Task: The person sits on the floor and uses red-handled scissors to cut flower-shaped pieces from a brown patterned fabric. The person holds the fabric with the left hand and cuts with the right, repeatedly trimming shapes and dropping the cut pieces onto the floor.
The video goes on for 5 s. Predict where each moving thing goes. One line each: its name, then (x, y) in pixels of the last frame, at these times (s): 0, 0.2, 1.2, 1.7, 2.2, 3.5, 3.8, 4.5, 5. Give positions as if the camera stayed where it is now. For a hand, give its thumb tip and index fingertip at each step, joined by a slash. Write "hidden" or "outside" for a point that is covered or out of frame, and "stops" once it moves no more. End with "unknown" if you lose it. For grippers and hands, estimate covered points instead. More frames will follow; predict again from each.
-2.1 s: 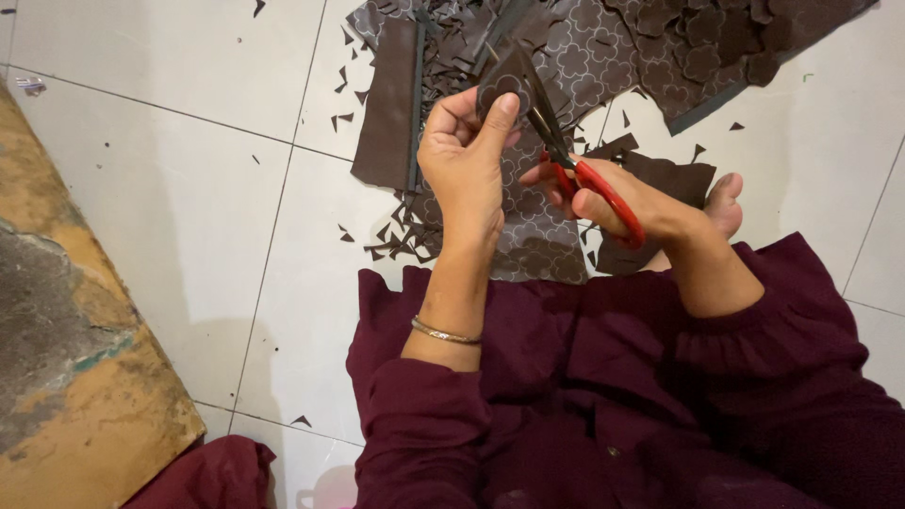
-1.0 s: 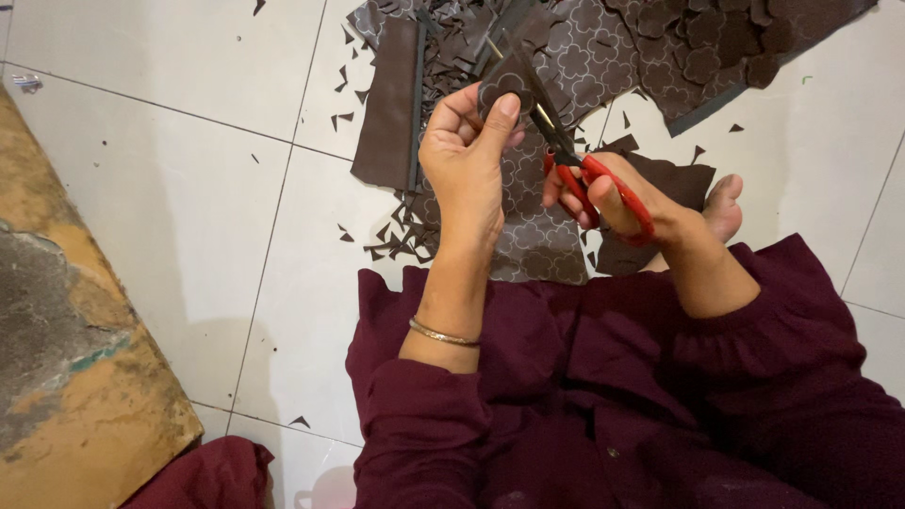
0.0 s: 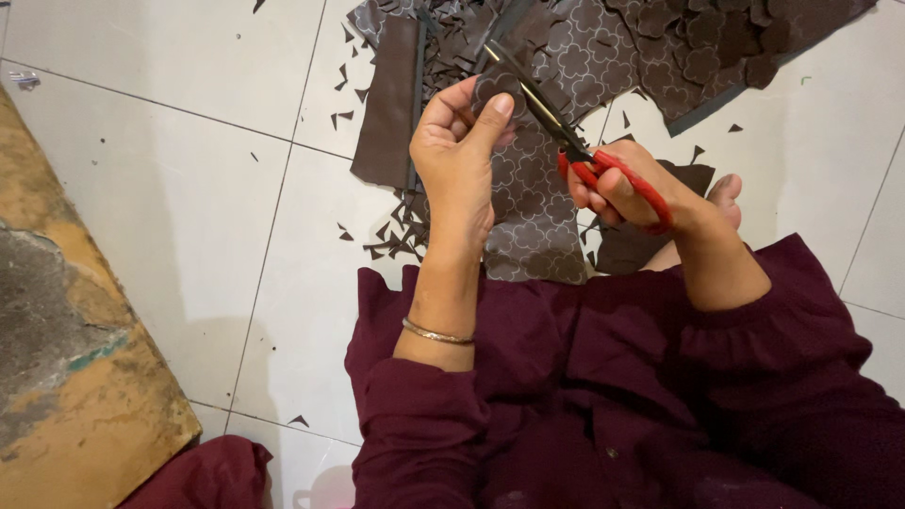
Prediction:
small brown fabric flower: (498, 92) (494, 94) (520, 106) (516, 105) (511, 101) (514, 102) (514, 102) (507, 104) (503, 104)
left hand: (502, 100)/(488, 83) (499, 99)/(483, 81) (529, 112)/(519, 88) (527, 113)/(513, 87) (523, 109)/(502, 80) (528, 119)/(508, 77) (529, 119)/(505, 81) (525, 112)/(504, 88) (520, 107)/(498, 85)
right hand: (619, 177)/(591, 202) (623, 178)/(598, 202) (585, 196)/(536, 169) (601, 188)/(544, 183) (619, 177)/(562, 201) (597, 188)/(552, 181) (593, 189)/(555, 183) (594, 182)/(567, 206) (597, 172)/(571, 203)

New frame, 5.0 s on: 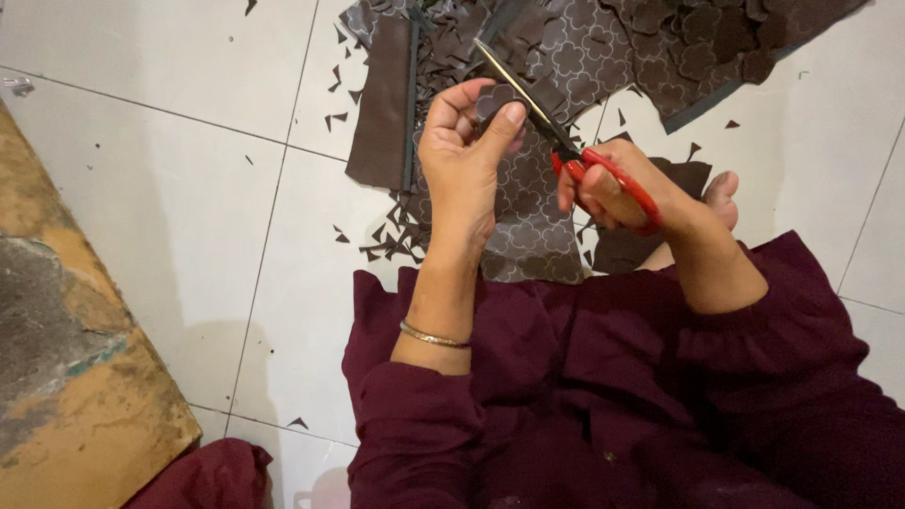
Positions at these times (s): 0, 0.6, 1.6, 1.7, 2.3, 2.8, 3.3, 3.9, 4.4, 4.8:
small brown fabric flower: (498, 103) (506, 101) (509, 106) (508, 104) (514, 103) (514, 103) (518, 107) (520, 112) (516, 120) (512, 124)
left hand: (515, 105)/(492, 84) (521, 117)/(503, 84) (523, 122)/(510, 95) (523, 122)/(511, 95) (528, 117)/(514, 91) (528, 120)/(517, 96) (531, 121)/(519, 96) (533, 126)/(521, 104) (512, 110)/(512, 107) (510, 113)/(510, 113)
right hand: (593, 170)/(569, 201) (584, 190)/(552, 173) (601, 182)/(566, 193) (600, 176)/(566, 196) (605, 172)/(561, 204) (606, 169)/(548, 202) (610, 158)/(572, 206) (616, 151)/(559, 207) (602, 167)/(537, 185) (590, 157)/(553, 208)

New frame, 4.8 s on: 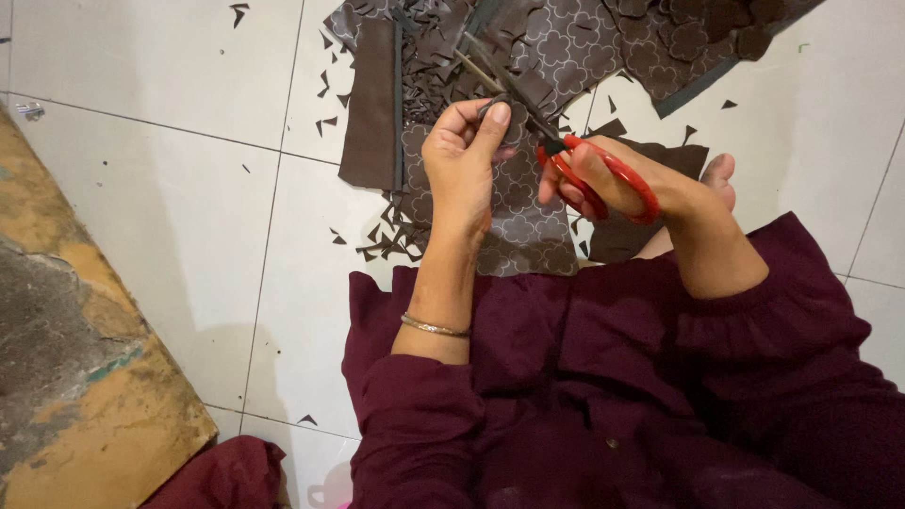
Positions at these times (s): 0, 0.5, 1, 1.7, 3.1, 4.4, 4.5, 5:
red-handled scissors: (552, 141) (545, 138) (542, 136) (557, 149) (557, 150) (751, 79) (758, 77) (748, 76)
small brown fabric flower: (503, 117) (483, 116) (482, 103) (485, 105) (498, 107) (564, 53) hidden hidden
left hand: (501, 107)/(501, 107) (488, 104)/(487, 103) (490, 98)/(486, 93) (486, 96)/(486, 88) (506, 104)/(506, 106) (586, 44)/(573, 17) outside (586, 237)/(621, 187)
right hand: (580, 147)/(549, 200) (537, 187)/(564, 173) (529, 195)/(559, 158) (560, 197)/(550, 174) (597, 171)/(546, 197) (786, 37)/(753, 36) (789, 37)/(757, 37) (774, 36)/(750, 37)

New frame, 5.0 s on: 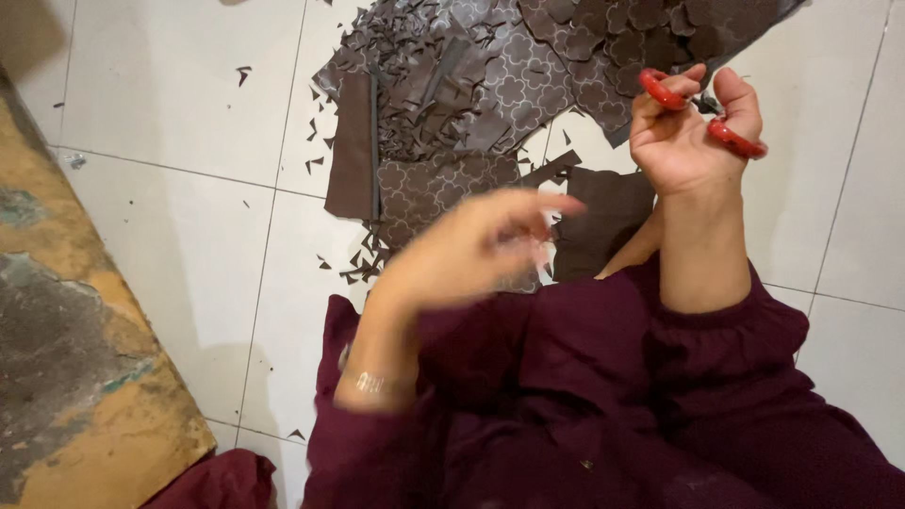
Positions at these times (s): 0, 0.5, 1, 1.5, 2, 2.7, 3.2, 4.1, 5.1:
red-handled scissors: (706, 106) (712, 102) (709, 102) (671, 65) (590, 79) (681, 73) (704, 59) (518, 161) (704, 64)
brown flower-patterned fabric sheet: (441, 187) (441, 187) (477, 212) (462, 133) (470, 141) (531, 140) (537, 154) (326, 116) (558, 116)
left hand: (542, 258)/(573, 211) outside (468, 226)/(460, 143) (429, 162)/(415, 150) (433, 189)/(424, 160) (477, 210)/(477, 208) (483, 194)/(494, 160) (399, 147)/(377, 129) (472, 172)/(476, 150)
right hand: (725, 70)/(702, 71) (728, 66)/(706, 67) (725, 64)/(703, 68) (629, 60)/(625, 83) (569, 100)/(567, 117) (618, 119)/(626, 100) (629, 88)/(630, 73) (528, 180)/(493, 197) (631, 105)/(638, 53)

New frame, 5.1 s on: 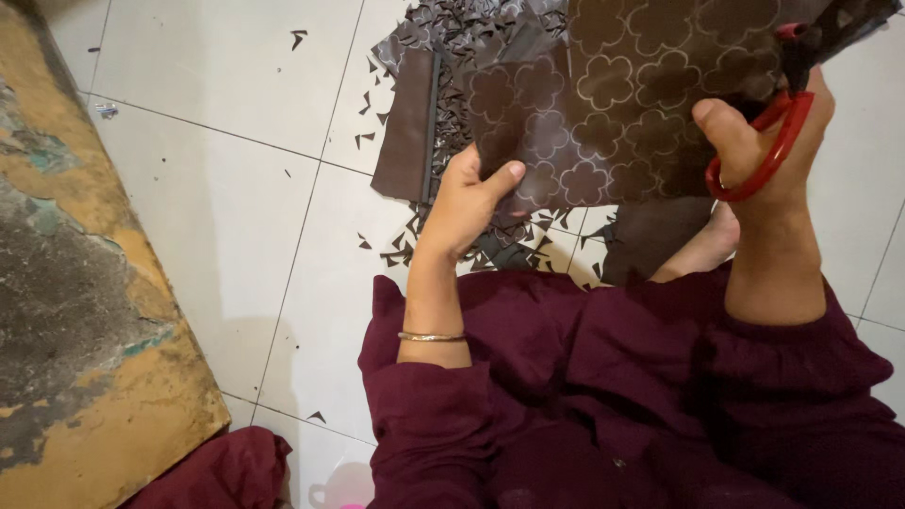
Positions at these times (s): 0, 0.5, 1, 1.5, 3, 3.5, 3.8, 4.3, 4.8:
red-handled scissors: (795, 73) (679, 95) (573, 178) (572, 178) (578, 181) (580, 182) (577, 183) (578, 187) (585, 182)
brown flower-patterned fabric sheet: (629, 113) (475, 85) (426, 83) (454, 96) (488, 102) (493, 101) (504, 103) (516, 99) (523, 94)
left hand: (521, 164)/(527, 142) (461, 123)/(455, 100) (424, 114)/(421, 101) (495, 127)/(468, 101) (511, 147)/(495, 119) (522, 152)/(507, 130) (529, 155)/(511, 124) (537, 159)/(524, 138) (516, 162)/(504, 125)
right hand: (708, 110)/(723, 57) (654, 114)/(637, 117) (571, 210)/(557, 204) (574, 213)/(548, 206) (604, 208)/(562, 227) (602, 206)/(565, 228) (606, 205)/(554, 227) (601, 220)/(547, 218) (575, 219)/(561, 199)

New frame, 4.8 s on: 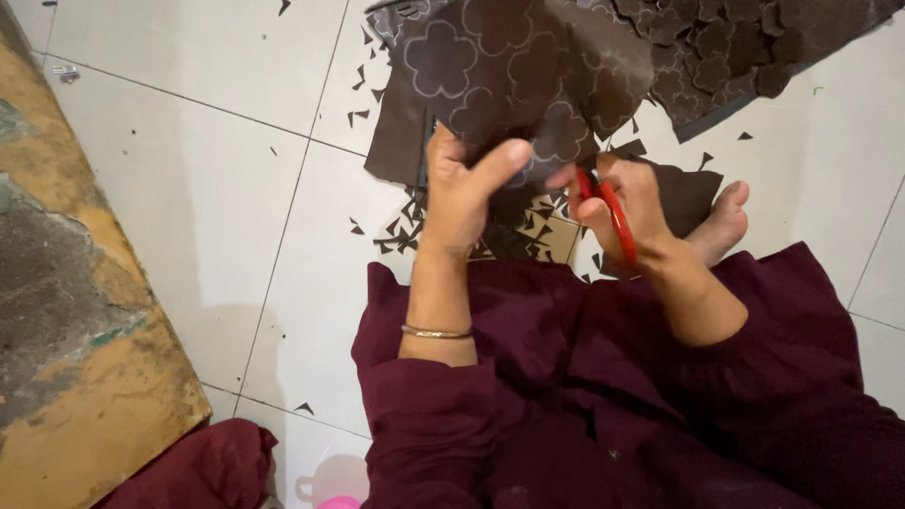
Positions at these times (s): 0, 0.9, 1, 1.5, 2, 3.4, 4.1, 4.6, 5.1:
red-handled scissors: (588, 170) (581, 195) (581, 197) (588, 195) (592, 186) (596, 178) (595, 175) stops
brown flower-patterned fabric sheet: (530, 73) (545, 87) (545, 87) (555, 91) (552, 92) (588, 104) (598, 105) (604, 103) (609, 104)
left hand: (520, 147)/(508, 106) (508, 134)/(493, 95) (510, 137)/(494, 94) (519, 141)/(502, 105) (515, 146)/(503, 108) (534, 163)/(441, 38) (543, 165)/(426, 40) (538, 176)/(426, 47) (532, 179)/(422, 45)
right hand: (580, 208)/(560, 187) (598, 229)/(575, 237) (600, 233)/(574, 240) (618, 224)/(561, 222) (621, 217)/(564, 215) (661, 157)/(596, 188) (753, 189)/(593, 211) (741, 187)/(594, 216) (729, 175)/(612, 225)

